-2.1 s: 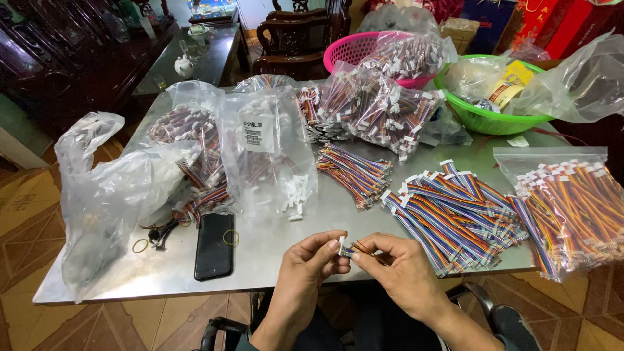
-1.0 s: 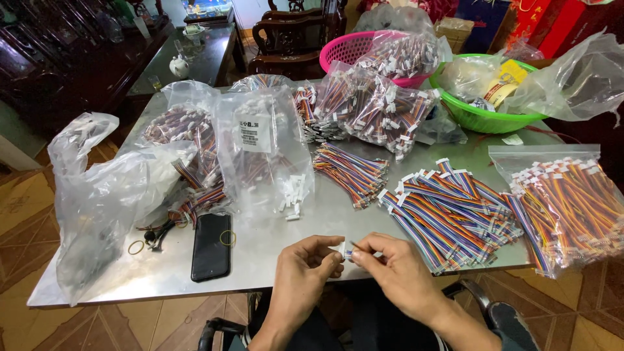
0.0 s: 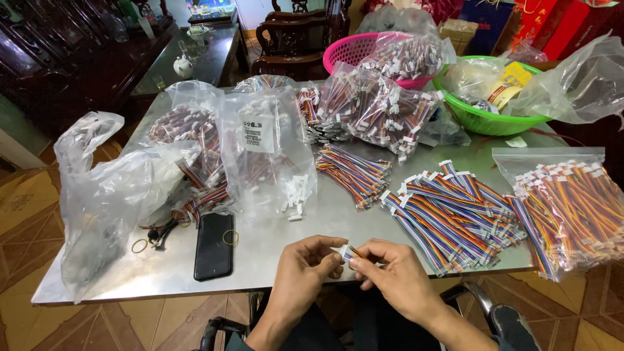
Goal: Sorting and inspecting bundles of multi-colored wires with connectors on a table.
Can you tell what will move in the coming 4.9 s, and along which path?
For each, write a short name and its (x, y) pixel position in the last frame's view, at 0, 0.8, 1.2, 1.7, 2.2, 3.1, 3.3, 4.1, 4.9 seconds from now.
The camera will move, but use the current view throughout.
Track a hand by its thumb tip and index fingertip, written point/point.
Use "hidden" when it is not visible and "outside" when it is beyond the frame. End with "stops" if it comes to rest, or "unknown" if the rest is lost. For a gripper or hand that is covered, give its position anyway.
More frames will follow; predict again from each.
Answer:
rainbow ribbon cable with white connector: (365, 257) (357, 261) (372, 286) (372, 289) (360, 268) (365, 292) (365, 281) (341, 248) (358, 266)
left hand: (342, 256)/(348, 245) (343, 250)/(346, 264) (335, 247)/(336, 263) (345, 260)/(345, 248) (338, 248)/(338, 264) (334, 243)/(330, 265) (334, 256)/(346, 258) (356, 289)/(348, 294) (368, 312)/(353, 320)
right hand: (350, 262)/(348, 268) (347, 262)/(355, 275) (345, 259)/(348, 268) (349, 258)/(351, 270) (344, 266)/(341, 269) (346, 263)/(348, 274) (354, 255)/(350, 258) (350, 283)/(350, 285) (363, 251)/(363, 250)

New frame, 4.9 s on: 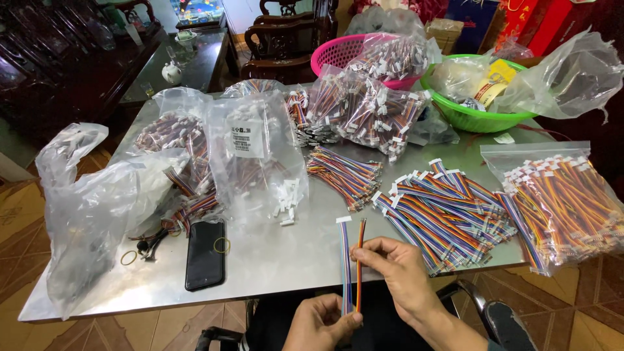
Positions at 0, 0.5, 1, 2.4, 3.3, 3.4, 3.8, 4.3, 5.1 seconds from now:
rainbow ribbon cable with white connector: (351, 268) (351, 298) (370, 293) (379, 306) (359, 278) (358, 275) (359, 277) (355, 271) (403, 233)
left hand: (362, 314)/(348, 323) (345, 265)/(329, 241) (330, 261)/(334, 255) (340, 263)/(340, 256) (341, 260)/(340, 254) (341, 260)/(340, 252) (340, 262)/(339, 257) (341, 262)/(342, 259) (327, 257)/(331, 252)
right hand: (355, 253)/(355, 252) (342, 267)/(345, 273) (351, 258)/(351, 261) (353, 265)/(357, 274) (349, 264)/(348, 272) (350, 260)/(353, 269) (350, 262)/(351, 272) (351, 259)/(352, 270) (363, 175)/(363, 157)

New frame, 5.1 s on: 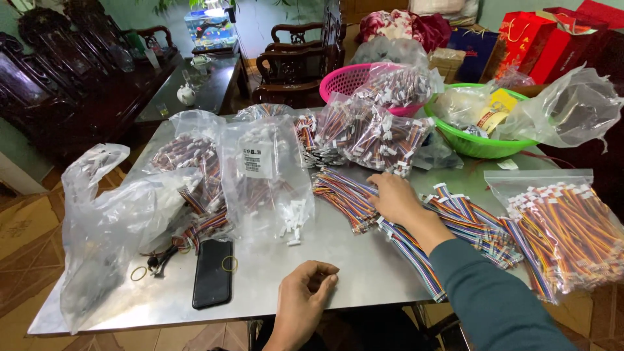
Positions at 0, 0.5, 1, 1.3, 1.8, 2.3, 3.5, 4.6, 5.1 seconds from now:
rainbow ribbon cable: hidden (358, 202) (345, 243) (342, 248) (347, 261) (361, 269) (361, 324) (380, 301) (365, 275)
small white plastic connector: hidden hidden hidden hidden hidden hidden hidden (296, 241) (341, 276)
left hand: (334, 279)/(338, 274) (336, 267)/(338, 264) (346, 292)/(341, 279) (347, 290)/(347, 295) (350, 297)/(346, 303) (352, 309)/(347, 315) (352, 284)/(349, 288) (296, 247)/(293, 248) (339, 277)/(338, 280)
right hand: (370, 198)/(369, 180) (351, 233)/(352, 236) (339, 281)/(346, 287) (348, 274)/(341, 283) (353, 284)/(346, 287) (341, 296)/(347, 299) (344, 291)/(348, 306) (355, 277)/(357, 280) (351, 277)/(352, 282)

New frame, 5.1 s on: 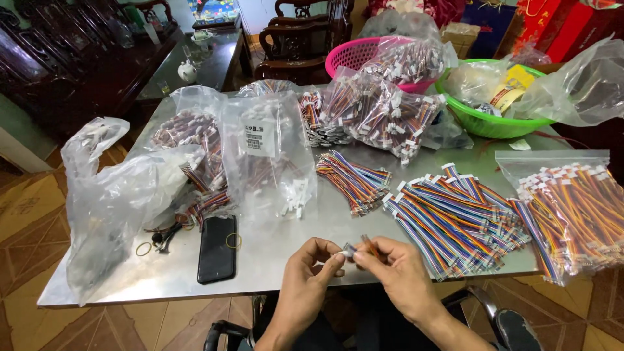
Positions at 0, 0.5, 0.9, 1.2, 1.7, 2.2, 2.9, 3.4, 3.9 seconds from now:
rainbow ribbon cable: (369, 253) (366, 256) (366, 260) (367, 259) (369, 259) (370, 257) (367, 261) (367, 264) (358, 265)
left hand: (343, 255)/(342, 258) (333, 247)/(342, 238) (336, 246)/(341, 241) (337, 247)/(342, 243) (341, 250)/(345, 247) (342, 261)/(346, 249) (346, 261)/(348, 252) (345, 260)/(348, 251) (343, 257)/(343, 269)
right hand: (355, 255)/(355, 260) (353, 256)/(356, 268) (350, 262)/(352, 268) (351, 259)/(355, 270) (353, 264)/(364, 276) (358, 261)/(362, 275) (354, 262)/(357, 273) (352, 267)/(356, 278) (346, 267)/(348, 278)

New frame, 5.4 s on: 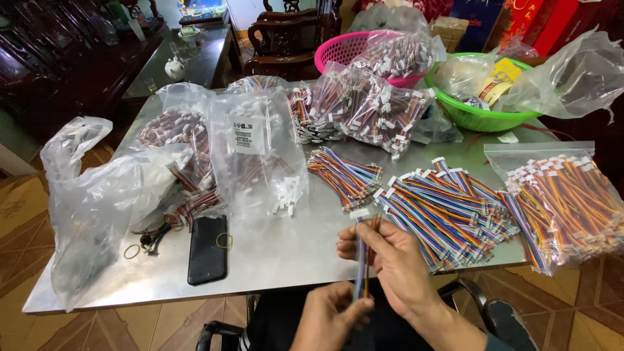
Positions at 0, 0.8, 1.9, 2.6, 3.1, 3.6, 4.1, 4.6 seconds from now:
rainbow ribbon cable: (362, 261) (358, 273) (375, 301) (374, 304) (372, 301) (375, 301) (353, 273) (351, 273)
small white plastic connector: (360, 214) (350, 225) (333, 253) (336, 253) (339, 252) (343, 253) (344, 255) (344, 259)
left hand: (372, 301)/(367, 306) (372, 322)/(364, 324) (334, 254)/(343, 249) (333, 254)/(339, 248) (335, 253)/(341, 246) (346, 259)/(347, 249) (343, 259)/(342, 251) (342, 262)/(342, 254)
right hand: (361, 228)/(354, 232) (359, 240)/(358, 245) (347, 262)/(350, 268) (351, 258)/(352, 267) (350, 257)/(350, 265) (353, 259)/(357, 269) (350, 259)/(345, 266) (350, 262)/(347, 270)

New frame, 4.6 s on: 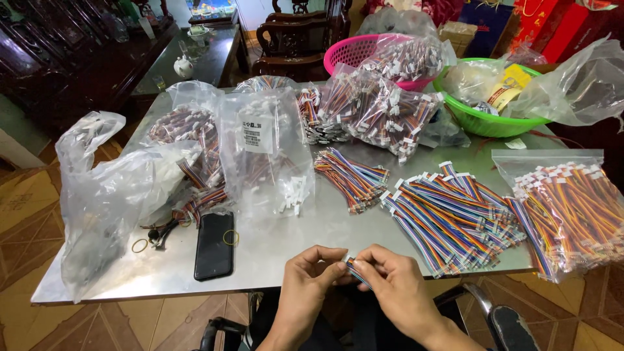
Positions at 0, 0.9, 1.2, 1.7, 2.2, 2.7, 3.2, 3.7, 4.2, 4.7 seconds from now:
rainbow ribbon cable: (360, 274) (420, 240) (436, 216) stops
rainbow ribbon cable: hidden hidden hidden (354, 173) (350, 189) (323, 245) (321, 218) (345, 236) (362, 243) (371, 262)
small white plastic connector: (349, 260) (387, 200) hidden hidden hidden hidden (387, 221) stops
left hand: (346, 263)/(347, 256) (337, 244)/(327, 220) (332, 250)/(337, 244) (335, 252)/(339, 249) (331, 232)/(347, 223) (345, 280)/(335, 277) (320, 256)/(319, 258) (347, 266)/(345, 277) (352, 280)/(352, 285) (358, 295)/(355, 306)
right hand: (354, 264)/(352, 272) (393, 193)/(405, 205) (364, 182)/(373, 178) (362, 185)/(369, 182) (354, 218)/(353, 222) (385, 231)/(386, 221) (354, 255)/(352, 263) (345, 264)/(348, 268) (348, 271)/(343, 268) (359, 253)/(362, 255)

